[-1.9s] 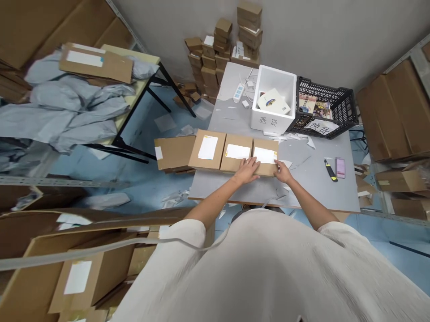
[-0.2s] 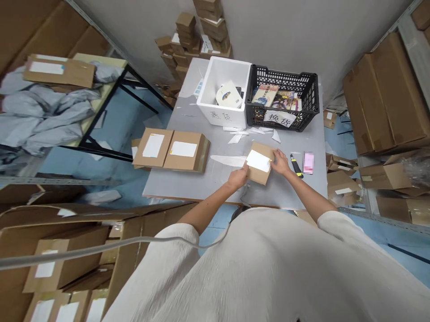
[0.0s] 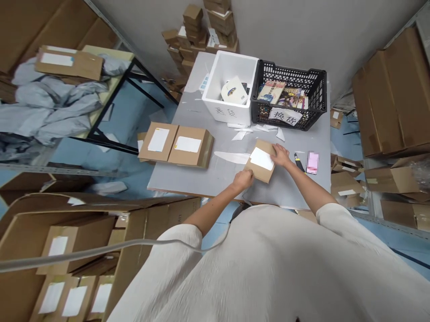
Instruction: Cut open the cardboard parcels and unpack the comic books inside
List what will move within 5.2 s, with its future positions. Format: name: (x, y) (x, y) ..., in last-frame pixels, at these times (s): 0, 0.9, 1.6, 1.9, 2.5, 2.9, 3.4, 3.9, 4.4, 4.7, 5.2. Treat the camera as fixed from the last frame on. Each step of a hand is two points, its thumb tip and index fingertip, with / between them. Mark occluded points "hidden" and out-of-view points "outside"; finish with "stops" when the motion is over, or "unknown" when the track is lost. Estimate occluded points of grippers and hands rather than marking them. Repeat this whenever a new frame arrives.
small cardboard parcel with white labels: (261, 161) (266, 161) (267, 159) (266, 156) (267, 163) (267, 163) (267, 165) (267, 160) (267, 160) (268, 162) (273, 158)
left hand: (252, 177)/(251, 176) (250, 165)/(250, 154) (251, 153)/(248, 143) (249, 150)/(247, 148) unknown
right hand: (271, 157)/(271, 145) (279, 166)/(282, 160) (281, 157)/(289, 149) (286, 155)/(289, 152) (280, 164)/(286, 157) (279, 166)/(285, 151) (280, 167)/(286, 154) (280, 169)/(284, 167) (280, 161)/(283, 155) (281, 158)/(286, 151) (289, 160)/(292, 158)

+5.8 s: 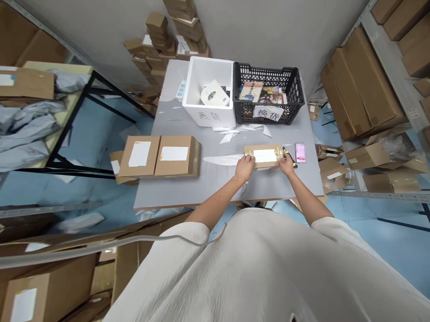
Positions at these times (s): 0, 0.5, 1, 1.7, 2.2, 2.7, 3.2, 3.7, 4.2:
small cardboard parcel with white labels: (264, 157) (250, 154) (240, 154) (236, 155) (267, 147) (269, 148) (259, 151) (248, 156) (247, 155)
left hand: (251, 169)/(256, 160) (250, 159)/(251, 151) (226, 162)/(230, 153) (223, 161)/(226, 153) (255, 154)/(258, 146) (263, 156)/(266, 149) (246, 155)/(243, 146) (232, 162)/(232, 152) (243, 167)/(248, 158)
right hand: (278, 158)/(279, 152) (265, 152)/(263, 147) (250, 160)/(254, 153) (246, 160)/(248, 153) (278, 154)/(278, 146) (278, 154)/(278, 145) (268, 160)/(269, 157) (262, 164)/(262, 158) (271, 162)/(271, 159)

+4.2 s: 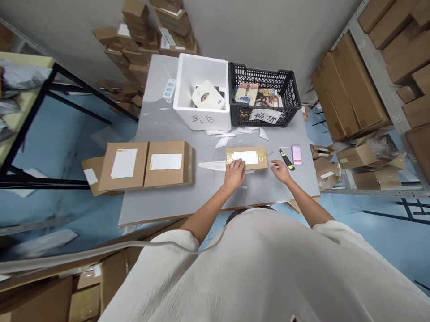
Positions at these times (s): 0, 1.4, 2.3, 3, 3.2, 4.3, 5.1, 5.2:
black and yellow utility knife: (287, 160) (281, 156) (251, 157) (243, 157) (242, 156) (249, 156) (275, 155) (275, 155)
right hand: (270, 166)/(270, 163) (283, 164)/(283, 159) (253, 158)/(250, 156) (244, 159)/(243, 158) (244, 159)/(244, 158) (252, 158)/(252, 158) (277, 157)/(276, 157) (279, 157)/(277, 157)

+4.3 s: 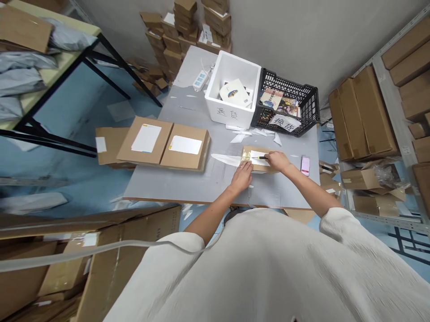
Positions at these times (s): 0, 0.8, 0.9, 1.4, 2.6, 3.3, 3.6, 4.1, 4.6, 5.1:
black and yellow utility knife: (263, 157) (287, 161) (287, 161) (292, 166) (286, 162) (284, 164) stops
left hand: (249, 175)/(256, 164) (253, 172)/(253, 162) (253, 172)/(253, 161) (265, 170)/(267, 161) (265, 170)/(266, 161) (266, 170)/(268, 161) (266, 170)/(268, 162) (266, 171)/(269, 162) (266, 170)/(268, 162) (266, 160)/(269, 151)
right hand: (266, 160)/(266, 160) (289, 163)/(287, 163) (291, 164)/(288, 163) (294, 167)/(291, 168) (288, 164)/(283, 164) (285, 165)/(285, 168) (284, 167)/(286, 171) (283, 167)/(284, 170) (286, 168)/(288, 172) (289, 167)/(285, 168)

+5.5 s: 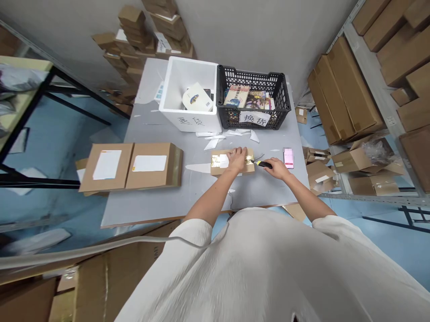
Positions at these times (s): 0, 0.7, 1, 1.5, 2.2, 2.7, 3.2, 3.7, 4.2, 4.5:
small cardboard parcel with white labels: (232, 162) (233, 163) (232, 162) (232, 163) (233, 162) (236, 167) (244, 168) (247, 165) stops
black and yellow utility knife: (264, 165) (262, 165) (264, 163) (267, 158) (237, 154) (246, 158) (259, 162) (257, 155) (257, 149) (268, 154)
left hand: (242, 161)/(246, 148) (244, 161)/(246, 151) (243, 161)/(246, 151) (245, 162)/(246, 150) (229, 174)/(231, 172) (229, 173)/(229, 174) (232, 168)/(235, 167) (244, 168)/(243, 162) (258, 183)/(253, 164) (243, 184)/(253, 166)
right hand: (264, 168)/(262, 162) (262, 167)/(260, 163) (264, 166)/(262, 161) (266, 161)/(266, 156) (238, 159)/(238, 154) (247, 162)/(247, 157) (256, 165)/(258, 163) (254, 158)/(256, 157) (252, 152)/(256, 150) (264, 156)/(267, 155)

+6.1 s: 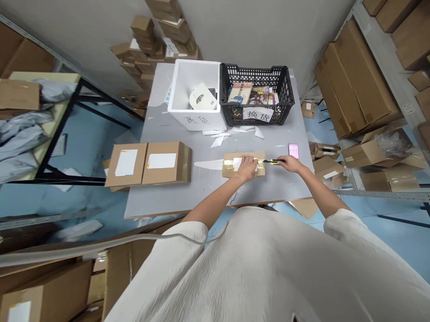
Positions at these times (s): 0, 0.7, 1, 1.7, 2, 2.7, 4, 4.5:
small cardboard parcel with white labels: (244, 165) (244, 165) (244, 164) (245, 164) (245, 164) (244, 164) (249, 164) (256, 171)
left hand: (253, 175)/(257, 164) (253, 175)/(257, 164) (253, 174)/(258, 163) (250, 164)/(255, 151) (251, 163)/(255, 152) (252, 162)/(255, 154) (238, 172)/(233, 157) (243, 168)/(238, 159)
right hand: (275, 163)/(276, 163) (276, 166)/(276, 169) (276, 170)/(280, 172) (275, 171)/(273, 166) (274, 171)/(272, 166) (272, 169)/(271, 164) (267, 161)/(268, 158) (273, 156)/(274, 155)

